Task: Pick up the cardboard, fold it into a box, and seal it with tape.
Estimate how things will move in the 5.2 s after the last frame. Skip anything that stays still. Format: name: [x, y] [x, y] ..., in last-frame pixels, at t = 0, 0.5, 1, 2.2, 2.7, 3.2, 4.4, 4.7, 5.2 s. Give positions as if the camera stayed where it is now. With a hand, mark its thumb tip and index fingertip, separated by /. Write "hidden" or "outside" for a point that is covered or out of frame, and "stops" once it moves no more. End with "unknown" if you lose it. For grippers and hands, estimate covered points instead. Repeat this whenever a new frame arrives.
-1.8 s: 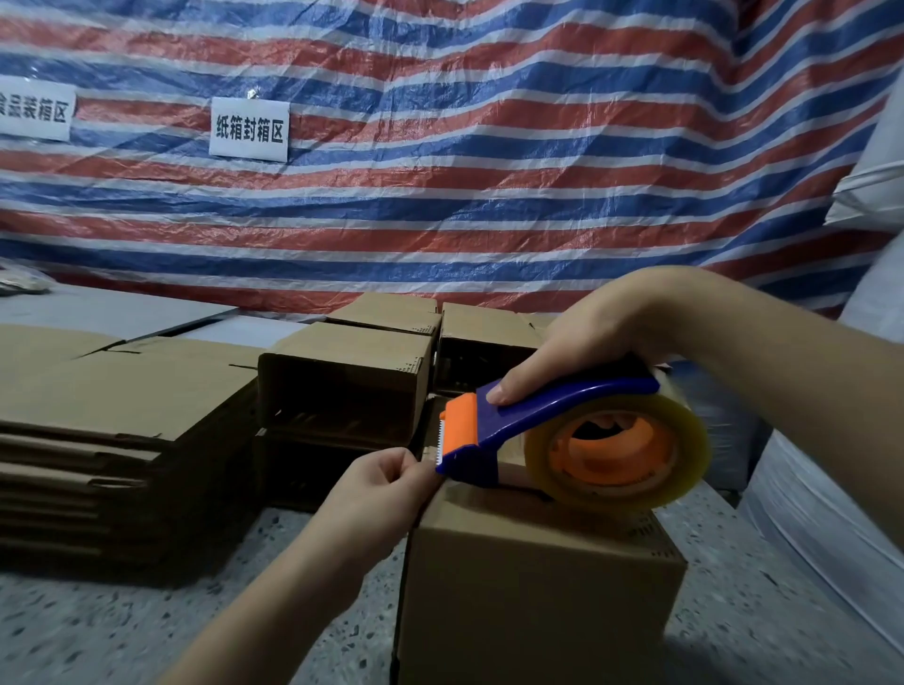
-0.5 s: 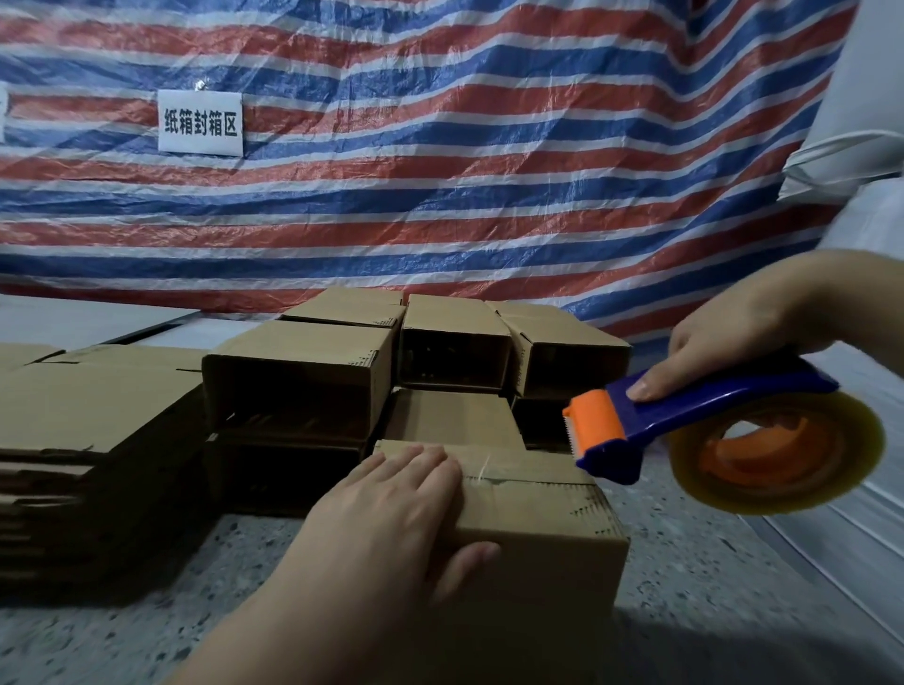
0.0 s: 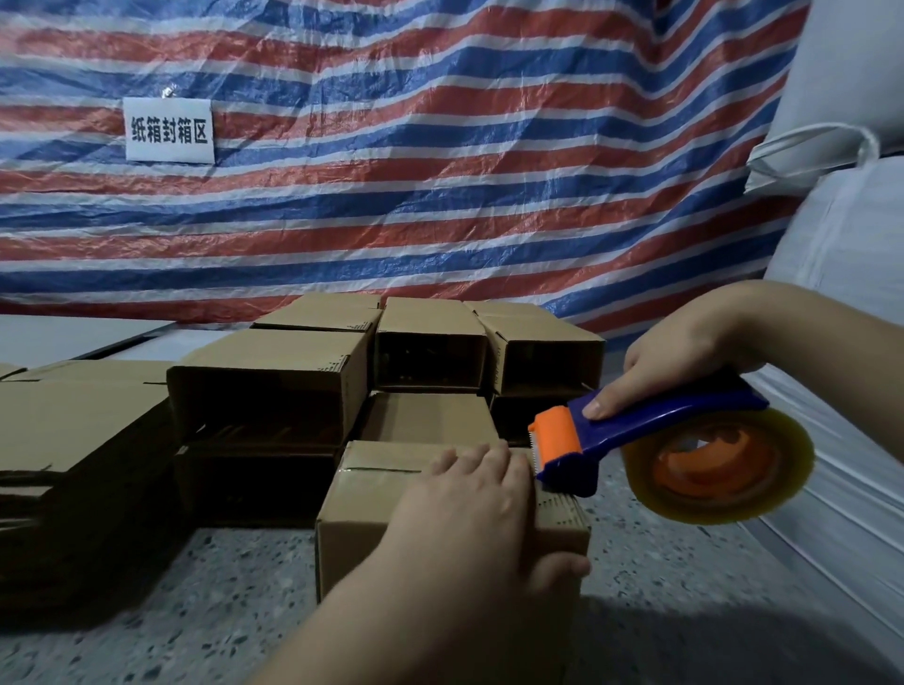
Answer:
blue and orange tape dispenser: [675, 445] [763, 438] [683, 547] [589, 577] stops
brown cardboard box: [452, 558] [452, 557] [454, 560] [449, 559] [449, 554] [430, 593] [430, 593] [454, 510] [445, 371]
left hand: [585, 552]/[536, 434] [580, 544]/[559, 438] [589, 552]/[569, 440] [580, 544]/[565, 440] [583, 537]/[555, 432] [547, 500]/[534, 396] [306, 531]/[308, 542] [364, 482]/[351, 415] [366, 355]/[394, 322]
right hand: [587, 421]/[639, 431] [667, 412]/[726, 438] [609, 524]/[668, 524] [561, 467]/[520, 494] [591, 433]/[564, 404] [539, 455]/[560, 375] [549, 554]/[545, 563] [561, 468]/[530, 468] [512, 339]/[494, 344]

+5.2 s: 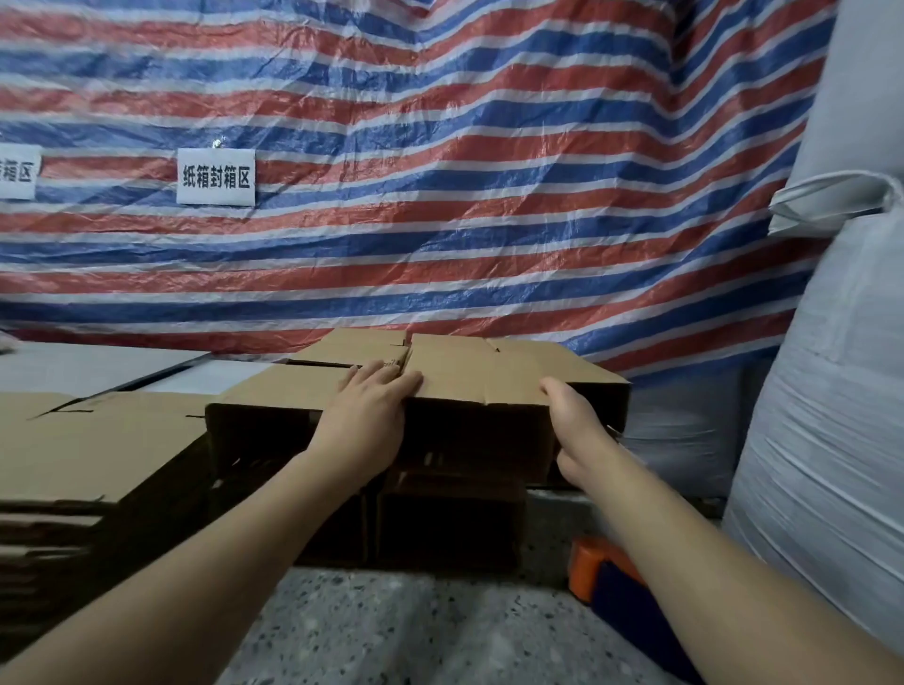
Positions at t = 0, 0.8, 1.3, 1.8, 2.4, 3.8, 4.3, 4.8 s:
brown cardboard box: [473, 414] [462, 430] [457, 437] [447, 437] [448, 440] hidden [457, 412] [457, 412]
brown cardboard box: [85, 452] [85, 452] [85, 452] [54, 454] [23, 427] [451, 472] [440, 576] [446, 588]
left hand: [396, 395]/[423, 363] [409, 413]/[399, 368] [364, 397]/[356, 390] [198, 469]/[150, 456] [123, 408]/[124, 402] [362, 305]/[350, 335] [364, 421]/[347, 444] [374, 430]/[329, 444]
right hand: [537, 381]/[520, 386] [536, 381]/[519, 402] [565, 387]/[559, 401] [424, 387]/[441, 351] [385, 382]/[400, 351] [613, 325]/[604, 365] [569, 445]/[559, 478] [564, 445]/[545, 484]

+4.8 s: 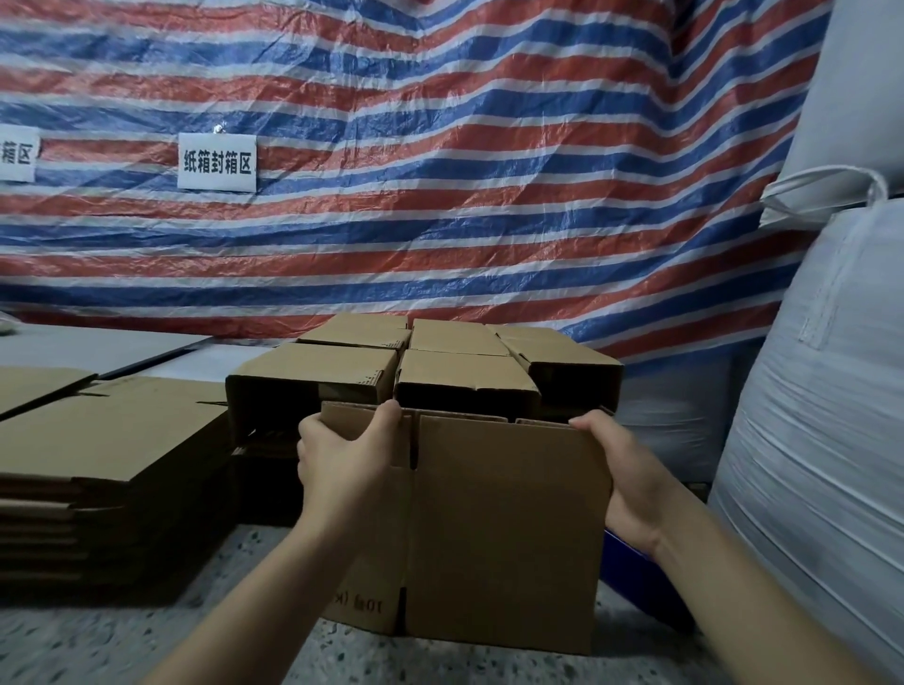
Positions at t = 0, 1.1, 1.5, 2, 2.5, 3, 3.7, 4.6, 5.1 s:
brown cardboard box: [459, 530] [469, 537] [472, 536] [471, 539] [470, 536] [470, 537] [466, 546] [465, 552] [460, 553]
left hand: [392, 396]/[347, 411] [380, 413]/[419, 460] [406, 432]/[434, 477] [390, 464]/[405, 448] [389, 458]/[411, 455] [388, 466]/[414, 457] [364, 443]/[397, 433] [394, 469]/[374, 389] [392, 467]/[393, 452]
right hand: [564, 411]/[546, 446] [574, 434]/[521, 472] [574, 434]/[526, 465] [575, 454]/[543, 478] [579, 439]/[531, 457] [588, 426]/[516, 444] [539, 462]/[535, 445] [537, 480]/[550, 426] [531, 478]/[530, 416]

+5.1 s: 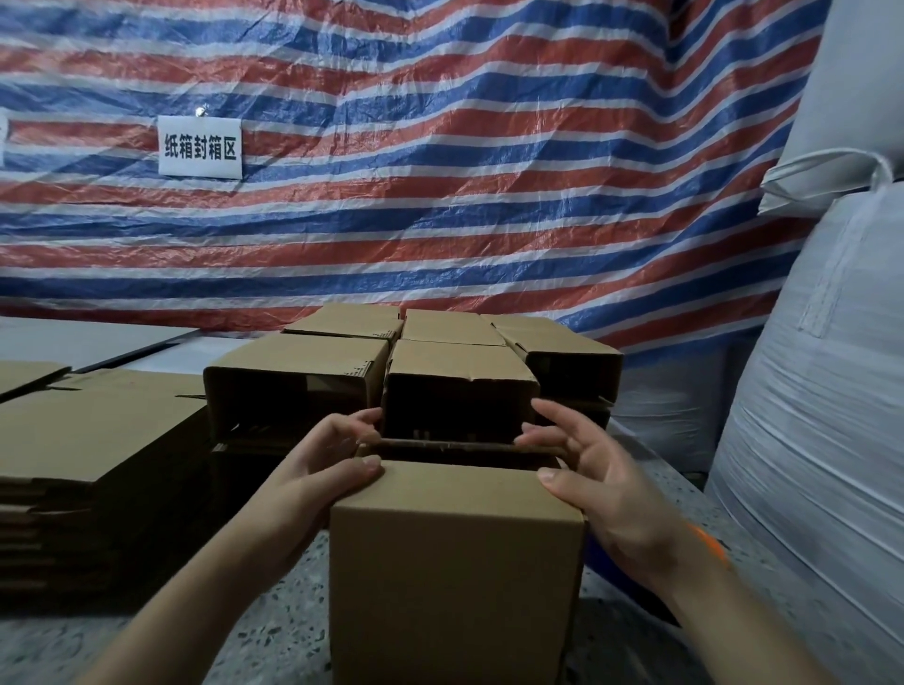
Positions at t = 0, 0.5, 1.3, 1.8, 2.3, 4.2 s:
blue and orange tape dispenser: [657, 572] [657, 572] [651, 563] [635, 495] [536, 370] [514, 387]
left hand: [381, 463]/[382, 447] [421, 422]/[432, 398] [487, 445]/[498, 428] [489, 449]/[497, 434] [493, 445]/[498, 441] [306, 367]/[314, 406]
right hand: [531, 473]/[530, 408] [544, 473]/[526, 453] [595, 519]/[644, 531] [609, 482]/[639, 513] [550, 284]/[526, 341] [493, 336]/[493, 354]

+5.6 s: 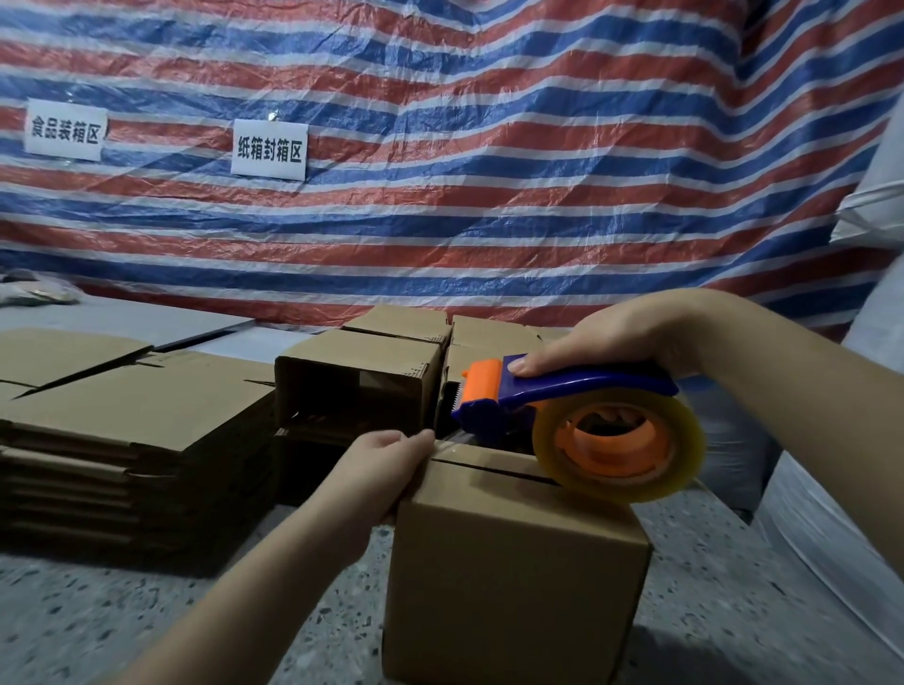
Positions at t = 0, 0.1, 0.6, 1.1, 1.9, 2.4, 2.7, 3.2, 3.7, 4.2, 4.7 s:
blue and orange tape dispenser: [586, 421] [585, 420] [583, 422] [682, 467] [760, 464] [756, 498] [791, 490] [803, 526] [777, 542] [705, 584] [756, 608]
left hand: [434, 422]/[436, 457] [437, 436]/[442, 466] [437, 438]/[443, 471] [430, 435]/[442, 477] [544, 534]/[510, 448] [655, 556]/[586, 442] [645, 567]/[576, 455] [654, 568]/[621, 462] stops
right hand: [514, 379]/[547, 396] [512, 377]/[547, 394] [518, 382]/[552, 395] [595, 433]/[643, 443] [659, 427]/[710, 450] [660, 451]/[712, 480] [695, 444]/[746, 481] [713, 478]/[758, 511] [680, 535]/[746, 519] [651, 582]/[710, 596] [643, 495]/[584, 570]

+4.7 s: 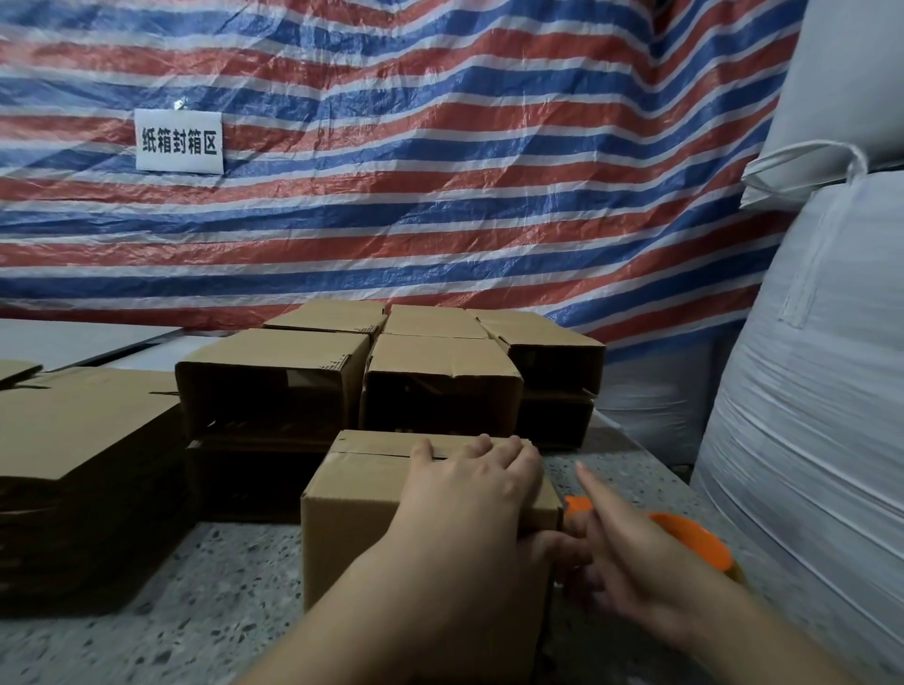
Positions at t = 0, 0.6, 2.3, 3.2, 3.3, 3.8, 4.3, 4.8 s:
brown cardboard box: [428, 554] [428, 553] [443, 552] [572, 539] [662, 470] [621, 394] [591, 451] [586, 452]
left hand: [569, 527]/[543, 426] [572, 529]/[543, 426] [328, 479]/[352, 492] [480, 548]/[433, 419] [620, 570]/[538, 370] [557, 381]/[553, 344] [536, 442]/[547, 399] [557, 458]/[567, 409]
right hand: [566, 462]/[517, 544] [534, 493]/[511, 519] [542, 484]/[514, 492] [682, 519]/[663, 520] [753, 446]/[724, 435] [675, 367]/[655, 379] [629, 424]/[613, 433] [619, 414]/[617, 418]

